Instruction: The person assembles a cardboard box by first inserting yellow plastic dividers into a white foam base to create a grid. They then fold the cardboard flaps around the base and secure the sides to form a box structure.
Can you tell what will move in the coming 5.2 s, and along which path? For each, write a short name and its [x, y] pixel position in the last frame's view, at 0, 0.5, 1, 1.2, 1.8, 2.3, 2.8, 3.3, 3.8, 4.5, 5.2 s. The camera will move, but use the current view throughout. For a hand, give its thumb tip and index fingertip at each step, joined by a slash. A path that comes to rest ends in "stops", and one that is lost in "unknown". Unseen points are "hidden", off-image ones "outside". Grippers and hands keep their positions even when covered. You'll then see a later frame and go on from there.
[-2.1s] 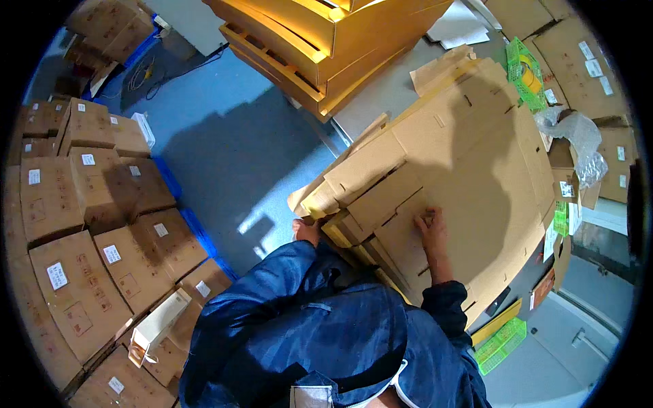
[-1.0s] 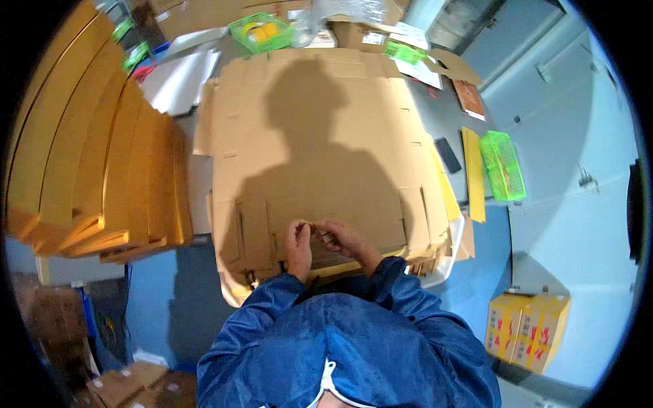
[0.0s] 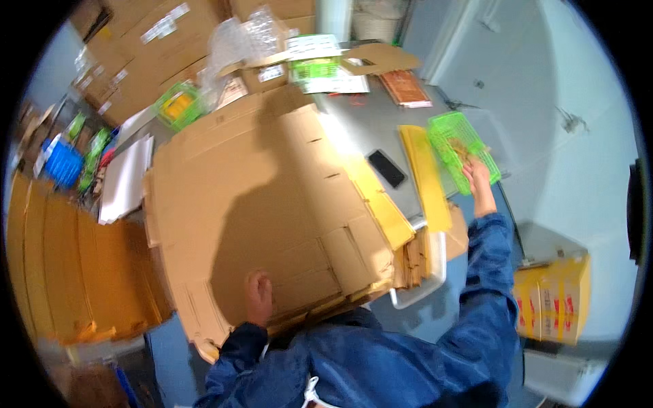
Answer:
left hand: [274, 281]/[273, 274] [193, 277]/[180, 281] [177, 282]/[177, 275] [177, 288]/[179, 280] [184, 260]/[185, 247] [191, 222]/[199, 217] [231, 214]/[216, 216] [214, 228]/[205, 224] [217, 275]/[225, 262] [223, 309]/[224, 307] [249, 290]/[252, 284]
right hand: [487, 166]/[483, 167] [368, 201]/[374, 197] [383, 202]/[384, 195] [386, 212]/[387, 207] [341, 207]/[340, 192] [296, 208]/[321, 188] [296, 212]/[322, 187] [327, 198]/[333, 184] [346, 246]/[325, 237] [359, 286]/[359, 284] [313, 264]/[318, 261]

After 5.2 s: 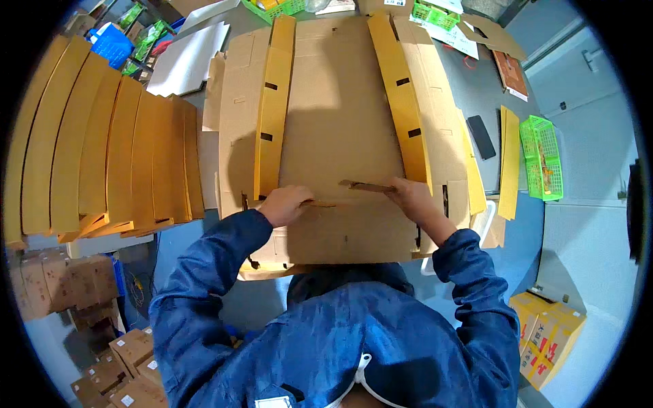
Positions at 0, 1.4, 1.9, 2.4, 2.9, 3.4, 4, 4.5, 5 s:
yellow and brown cardboard box: [340, 124] [336, 127] [338, 126] [338, 125] [333, 144] [333, 133] [337, 141] [342, 131] [348, 120]
left hand: [308, 206]/[313, 199] [328, 197]/[324, 188] [335, 195]/[328, 178] [348, 196]/[356, 190] [320, 191]/[321, 188] [295, 235]/[298, 210] [282, 229]/[286, 226] [342, 264]/[350, 246] [238, 215]/[239, 201]
right hand: [389, 193]/[393, 191] [371, 209]/[367, 201] [369, 198]/[368, 192] [361, 258]/[350, 240] [365, 211]/[370, 204] [406, 214]/[401, 192] [408, 217]/[408, 216] [453, 144]/[449, 134] [352, 219]/[345, 215]

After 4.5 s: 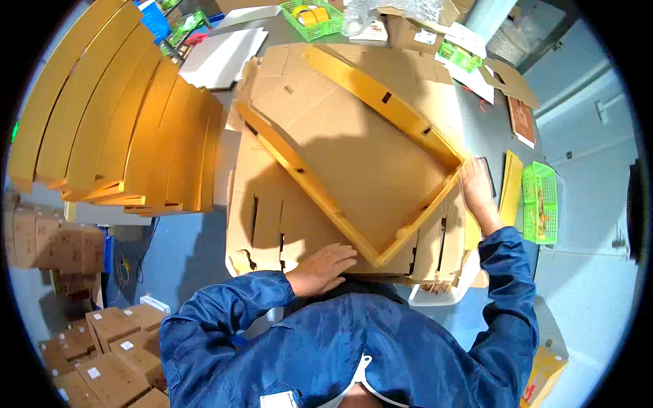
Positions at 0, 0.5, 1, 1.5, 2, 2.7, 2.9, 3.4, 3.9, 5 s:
yellow and brown cardboard box: [357, 153] [365, 144] [391, 154] [373, 142] [370, 130] [371, 130] [372, 129] [370, 130] [372, 132] [352, 184]
left hand: [339, 276]/[349, 260] [249, 213]/[252, 199] [302, 193]/[308, 191] [310, 202]/[317, 200] [323, 196]/[322, 194] [353, 191]/[357, 184] [353, 198]/[355, 192] [365, 186]/[370, 179] [364, 197]/[366, 197] [338, 242]/[343, 245]
right hand: [458, 180]/[455, 170] [354, 237]/[348, 232] [408, 263]/[408, 264] [400, 269]/[402, 269] [382, 199]/[385, 194] [380, 199]/[383, 195] [379, 198]/[380, 192] [363, 255]/[359, 233] [364, 264]/[357, 241] [402, 264]/[406, 258]

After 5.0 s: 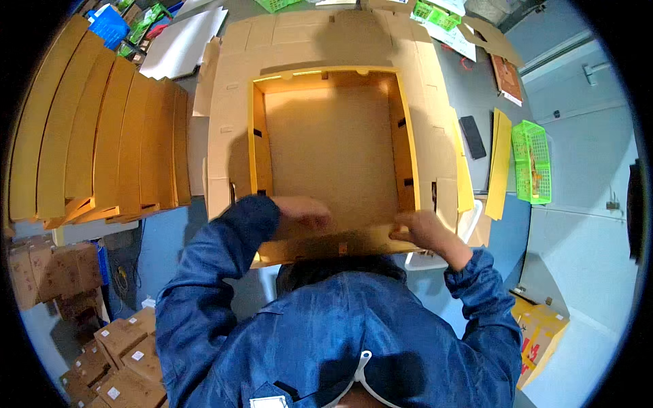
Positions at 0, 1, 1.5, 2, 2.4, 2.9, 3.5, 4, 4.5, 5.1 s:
yellow and brown cardboard box: [331, 155] [324, 119] [327, 115] [327, 136] [322, 116] [322, 116] [322, 119] [321, 131] [365, 148] [375, 155]
left hand: [323, 218]/[329, 220] [252, 211]/[220, 186] [239, 187]/[251, 173] [266, 228]/[264, 215] [272, 201]/[254, 177] [287, 214]/[279, 182] [274, 211]/[275, 210] [265, 218]/[267, 213] [300, 221]/[304, 214] [197, 92]/[200, 91]
right hand: [393, 236]/[397, 229] [412, 224]/[399, 193] [398, 207]/[380, 192] [401, 220]/[407, 196] [396, 201]/[390, 174] [398, 188]/[387, 173] [393, 188]/[392, 187] [382, 213]/[375, 207] [398, 234]/[399, 217] [347, 139]/[352, 118]

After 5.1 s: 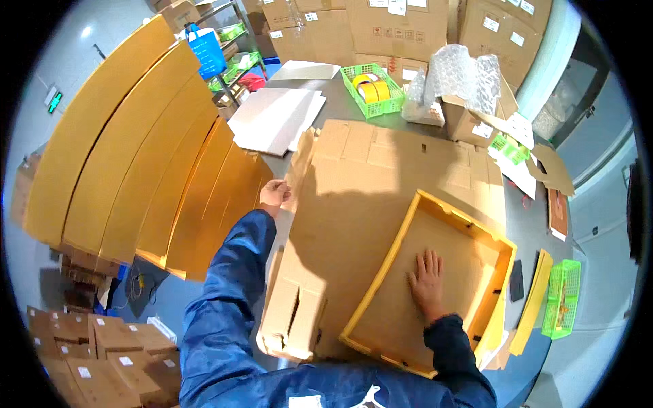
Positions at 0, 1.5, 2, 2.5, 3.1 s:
yellow and brown cardboard box: [428, 288] [441, 295] [423, 307] stops
white liner sheet: [273, 119] [281, 100] [352, 109] [495, 213] [543, 319]
left hand: [284, 183]/[286, 182] [280, 118]/[281, 116] [306, 205]/[307, 177] [321, 345]/[334, 319] [411, 375]/[408, 330]
right hand: [411, 273]/[420, 254] [414, 283]/[423, 264] [450, 270]/[460, 259] [550, 290]/[555, 273] [561, 360]/[585, 342]

